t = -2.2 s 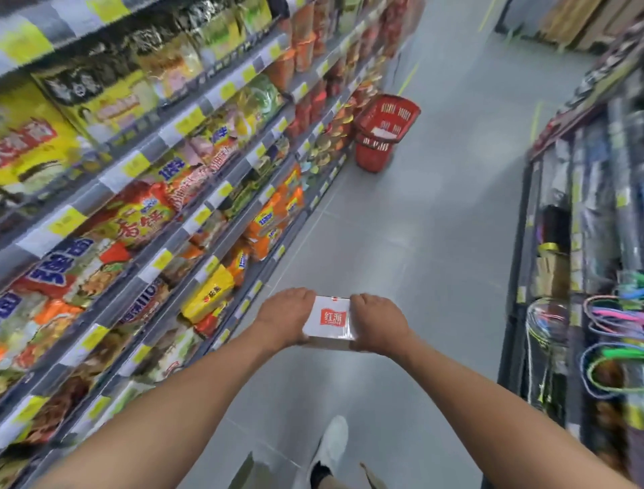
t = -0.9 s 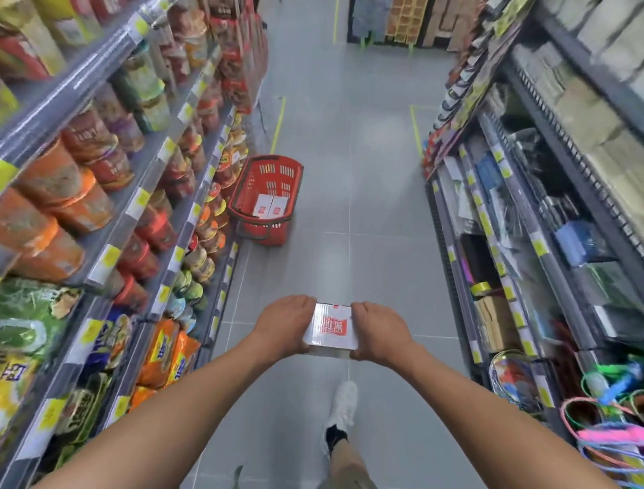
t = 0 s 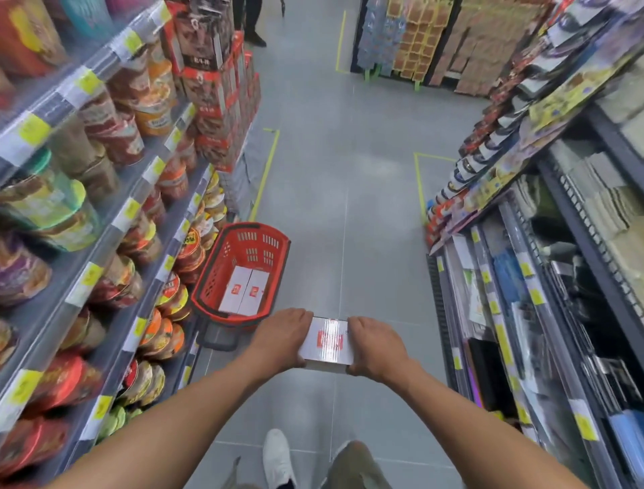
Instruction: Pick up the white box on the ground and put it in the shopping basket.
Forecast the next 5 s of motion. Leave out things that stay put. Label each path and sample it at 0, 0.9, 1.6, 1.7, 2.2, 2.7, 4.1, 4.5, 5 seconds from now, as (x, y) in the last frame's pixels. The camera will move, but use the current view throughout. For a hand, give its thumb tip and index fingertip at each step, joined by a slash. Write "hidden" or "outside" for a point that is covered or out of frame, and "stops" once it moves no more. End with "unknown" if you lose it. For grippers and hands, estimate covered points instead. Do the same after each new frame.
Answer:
white box with red logo: (328, 343) (281, 232) (233, 240) (232, 246) (229, 271) (230, 270) (233, 269) (233, 269) hidden
left hand: (312, 360)/(310, 320) (279, 250)/(260, 230) (237, 254)/(207, 244) (237, 261)/(208, 252) (235, 283)/(208, 279) (235, 280)/(206, 275) (206, 246)/(143, 258) (233, 358)/(174, 429) outside
right hand: (345, 364)/(351, 328) (300, 231)/(286, 215) (245, 236)/(218, 223) (242, 241)/(216, 231) (239, 267)/(216, 260) (241, 270)/(216, 258) (201, 223)/(137, 205) (217, 328)/(121, 363) outside

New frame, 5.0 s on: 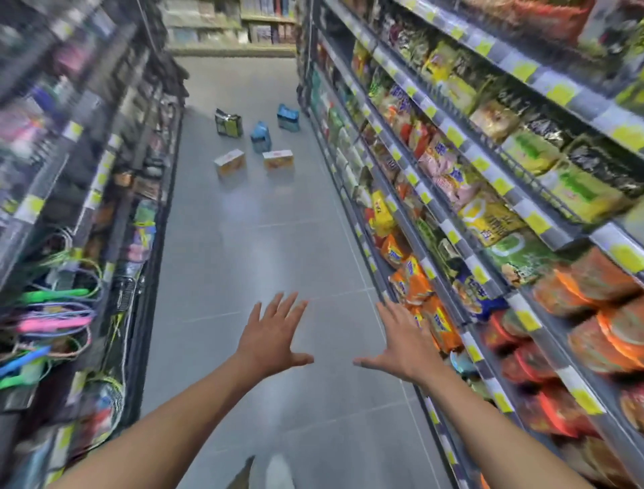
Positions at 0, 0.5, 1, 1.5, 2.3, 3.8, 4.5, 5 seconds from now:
white box with red logo: (278, 158) (278, 158) (278, 158) (278, 158) (278, 158) (279, 156) (279, 164) (274, 123)
left hand: (315, 355)/(302, 295) (275, 271)/(258, 229) (267, 190)/(248, 162) (239, 139)/(222, 118) (255, 85)/(244, 71) (271, 144)/(267, 138) (274, 153)/(269, 148) (268, 106)/(263, 100)
right hand: (352, 358)/(379, 297) (311, 260)/(331, 217) (294, 181)/(305, 151) (263, 132)/(272, 111) (274, 78)/(282, 65) (284, 143)/(283, 136) (282, 152)/(281, 146) (279, 108)/(276, 101)

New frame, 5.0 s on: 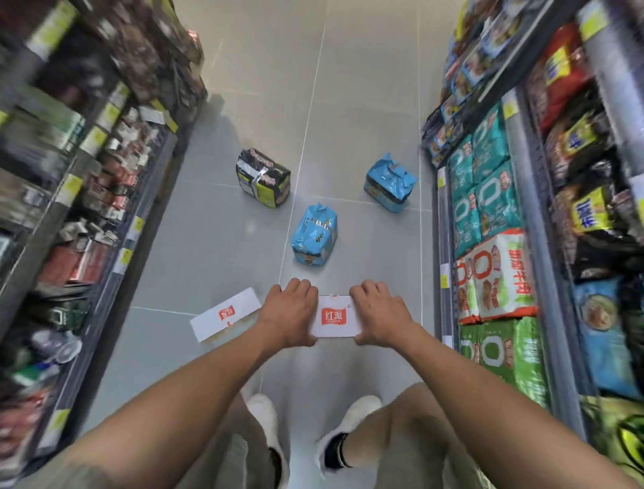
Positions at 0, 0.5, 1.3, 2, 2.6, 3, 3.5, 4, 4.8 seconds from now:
white box with red logo: (334, 317) (376, 291) (566, 314) outside hidden hidden hidden hidden hidden
left hand: (319, 334)/(311, 294) (356, 322)/(343, 245) (582, 300)/(628, 243) outside unknown
right hand: (354, 338)/(354, 294) (423, 334)/(424, 253) (614, 378)/outside outside unknown

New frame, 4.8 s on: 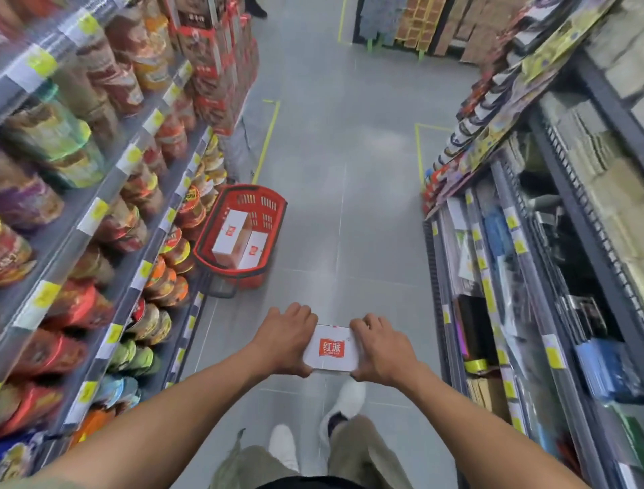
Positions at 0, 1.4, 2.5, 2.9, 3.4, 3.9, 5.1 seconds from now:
white box with red logo: (332, 348) (253, 183) (244, 235) (242, 223) (245, 220) (245, 220) hidden
left hand: (312, 369)/(308, 326) (259, 197)/(234, 193) (250, 246)/(239, 244) (242, 235)/(224, 231) (216, 196)/(192, 193) (211, 176)/(160, 174) (368, 415)/outside
right hand: (349, 369)/(353, 326) (269, 180)/(249, 172) (260, 230)/(244, 226) (253, 220)/(234, 215) (225, 178)/(198, 165) (211, 158)/(161, 142) (339, 394)/(272, 461)

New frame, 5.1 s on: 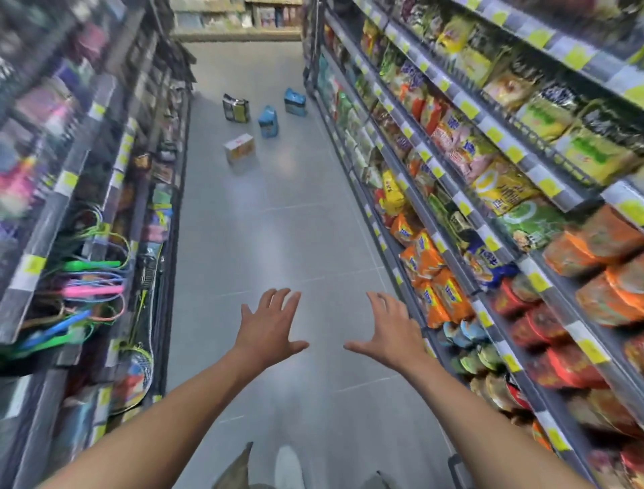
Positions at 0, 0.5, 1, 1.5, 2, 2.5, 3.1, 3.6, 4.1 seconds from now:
left hand: (308, 342)/(295, 291) (296, 263)/(280, 225) (293, 189)/(274, 163) (257, 140)/(241, 120) (252, 101)/(239, 85) (247, 74)/(233, 64) (226, 60)/(213, 51) (229, 69)/(215, 64) (231, 113)/(220, 108)
right hand: (341, 343)/(370, 289) (317, 255)/(337, 216) (311, 181)/(321, 153) (274, 131)/(283, 111) (266, 94)/(272, 78) (259, 66)/(261, 54) (240, 52)/(240, 43) (241, 63)/(236, 57) (242, 110)/(235, 105)

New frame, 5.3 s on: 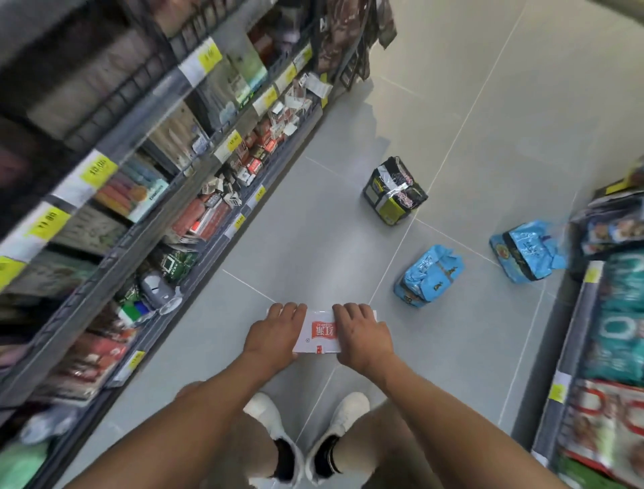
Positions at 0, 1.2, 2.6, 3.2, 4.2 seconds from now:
white box with red logo: (322, 331) outside hidden hidden hidden
left hand: (299, 354)/(300, 308) outside unknown
right hand: (336, 350)/(337, 309) outside unknown

